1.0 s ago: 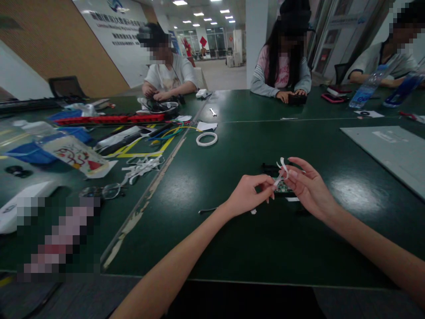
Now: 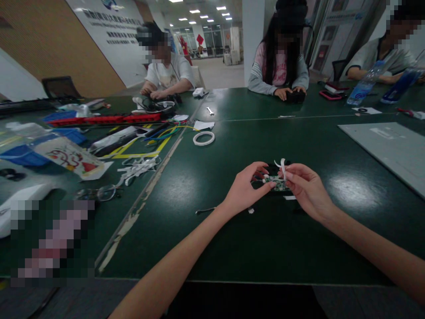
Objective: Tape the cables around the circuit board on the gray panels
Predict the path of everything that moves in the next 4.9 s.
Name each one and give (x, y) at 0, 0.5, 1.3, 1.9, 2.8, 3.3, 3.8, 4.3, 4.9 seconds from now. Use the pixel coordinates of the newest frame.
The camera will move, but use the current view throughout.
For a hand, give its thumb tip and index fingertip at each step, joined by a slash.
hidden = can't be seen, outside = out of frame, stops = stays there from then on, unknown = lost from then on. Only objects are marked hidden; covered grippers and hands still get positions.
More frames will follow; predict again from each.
left hand: (274, 184)/(272, 167) (272, 186)/(275, 170) (269, 186)/(280, 183) (276, 192)/(285, 186) (277, 187)/(279, 185) (280, 189)/(282, 189) (279, 190)/(275, 195) (273, 182)/(272, 175) (277, 185)/(277, 182)
right hand: (287, 175)/(288, 168) (286, 176)/(287, 169) (286, 175)/(286, 169) (287, 172)/(286, 165) (287, 176)/(286, 168) (288, 173)/(289, 168) (292, 168)/(296, 165) (294, 167)/(298, 163) (289, 171)/(293, 166)

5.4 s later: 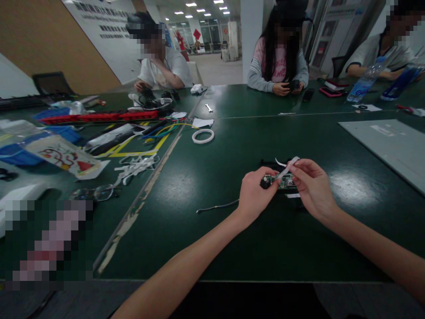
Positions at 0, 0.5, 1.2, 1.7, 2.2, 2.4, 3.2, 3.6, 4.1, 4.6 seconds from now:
gray metal panel: (390, 147) (390, 147) (390, 147) (390, 147) (390, 147) (390, 147) (390, 147) (414, 159) (415, 173) (412, 175)
white tape strip: (287, 168) (286, 169) (286, 171) (287, 170) (282, 171) (283, 171) (274, 165) (259, 156) (266, 158) (265, 159)
left hand: (280, 182)/(280, 177) (281, 182)/(283, 180) (279, 182)/(281, 182) (277, 183)/(274, 178) (282, 184)/(283, 182) (282, 183)/(284, 178) (268, 174)/(270, 174) (257, 171)/(266, 171) (277, 190)/(273, 171) (276, 194)/(274, 172)
right hand: (291, 169)/(295, 166) (291, 170)/(295, 166) (292, 169)/(297, 165) (293, 169)/(297, 165) (286, 177)/(289, 169) (286, 175)/(290, 167) (336, 148)/(344, 133) (353, 153)/(361, 154) (337, 154)/(345, 148) (350, 154)/(357, 152)

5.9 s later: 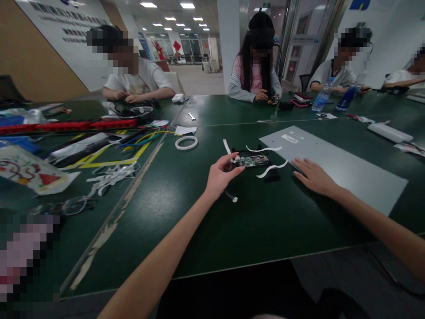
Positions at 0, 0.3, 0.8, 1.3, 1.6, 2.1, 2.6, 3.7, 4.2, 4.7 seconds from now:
gray metal panel: (330, 166) (311, 166) (289, 176) (255, 182) stops
circuit board on black bracket with cable: (250, 162) (250, 156) (247, 156) (249, 164) (251, 170) (252, 174) stops
white tape strip: (226, 146) (223, 143) (219, 140) (227, 146) (231, 153) (234, 157) stops
white tape strip: (264, 149) (262, 144) (259, 142) (261, 154) (261, 162) (263, 162) (263, 163) (263, 163) (260, 161) (258, 152)
white tape strip: (272, 167) (272, 165) (268, 164) (269, 175) (268, 182) (270, 184) stops
left hand: (241, 170)/(239, 154) (239, 168)/(237, 151) (237, 165)/(232, 149) (243, 172)/(239, 156) (245, 177)/(242, 162) (245, 183)/(244, 167) stops
right hand: (297, 174)/(293, 161) (286, 184)/(280, 168) (273, 211)/(259, 192) (268, 234)/(247, 214) (267, 238)/(246, 217) (266, 237)/(245, 220) (267, 223)/(252, 215) (274, 161)/(271, 161) (273, 161)/(270, 159) (272, 160)/(268, 157)

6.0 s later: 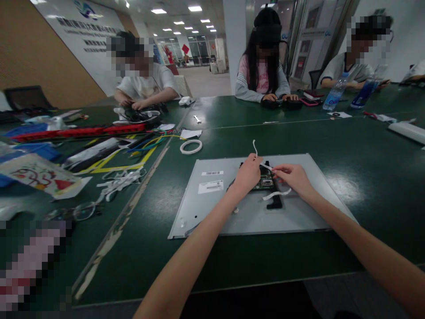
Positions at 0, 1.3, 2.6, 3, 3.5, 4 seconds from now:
white tape strip: (255, 148) (264, 154) (262, 153) (263, 153) (259, 146) (279, 158)
white tape strip: (277, 193) (277, 193) (275, 194) (275, 193) (272, 186) (285, 168)
left hand: (256, 167)/(264, 161) (257, 169)/(261, 169) (258, 168)/(261, 168) (258, 169)/(260, 169) (264, 159)/(268, 157) (282, 170)/(282, 175)
right hand: (274, 171)/(272, 171) (274, 174)/(274, 172) (285, 192)/(283, 191) (288, 189)/(283, 186) (287, 182)/(280, 177) (291, 167)/(287, 165)

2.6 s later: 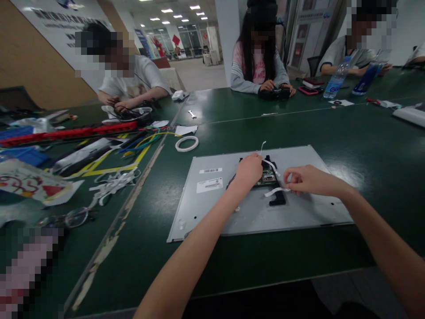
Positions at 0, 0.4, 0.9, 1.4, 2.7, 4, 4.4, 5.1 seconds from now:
white tape strip: (262, 147) (263, 147) (259, 140) (281, 151) (276, 156) hidden hidden hidden
white tape strip: (278, 190) (277, 189) (274, 182) (288, 163) (283, 166) (281, 175) (281, 185) (284, 187)
left hand: (258, 163)/(261, 163) (258, 164)/(260, 164) (265, 153)/(268, 151) (285, 165)/(285, 170) (277, 165)/(278, 167) (272, 174)/(273, 179) (273, 185)/(274, 187) (272, 193)/(277, 182)
right hand: (288, 187)/(286, 186) (292, 184)/(287, 181) (290, 177)/(283, 172) (295, 161)/(290, 159) (289, 169)/(285, 171) (287, 177)/(285, 179) (288, 186)/(282, 178) (289, 188)/(281, 181)

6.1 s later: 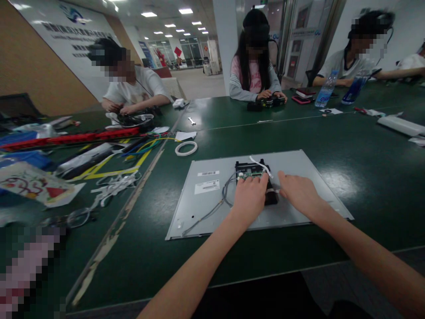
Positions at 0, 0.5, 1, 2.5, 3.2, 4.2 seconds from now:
white tape strip: hidden hidden hidden (262, 175) (252, 179) (228, 180)
left hand: (263, 190)/(268, 176) (259, 190)/(263, 180) (262, 188)/(263, 175) (255, 172)/(254, 175) (240, 178)/(243, 181) (220, 171)/(219, 177)
right hand: (284, 188)/(282, 183) (286, 179)/(285, 177) (280, 174)/(275, 169) (274, 178)/(268, 175) (267, 184)/(260, 181) (243, 190)/(237, 189)

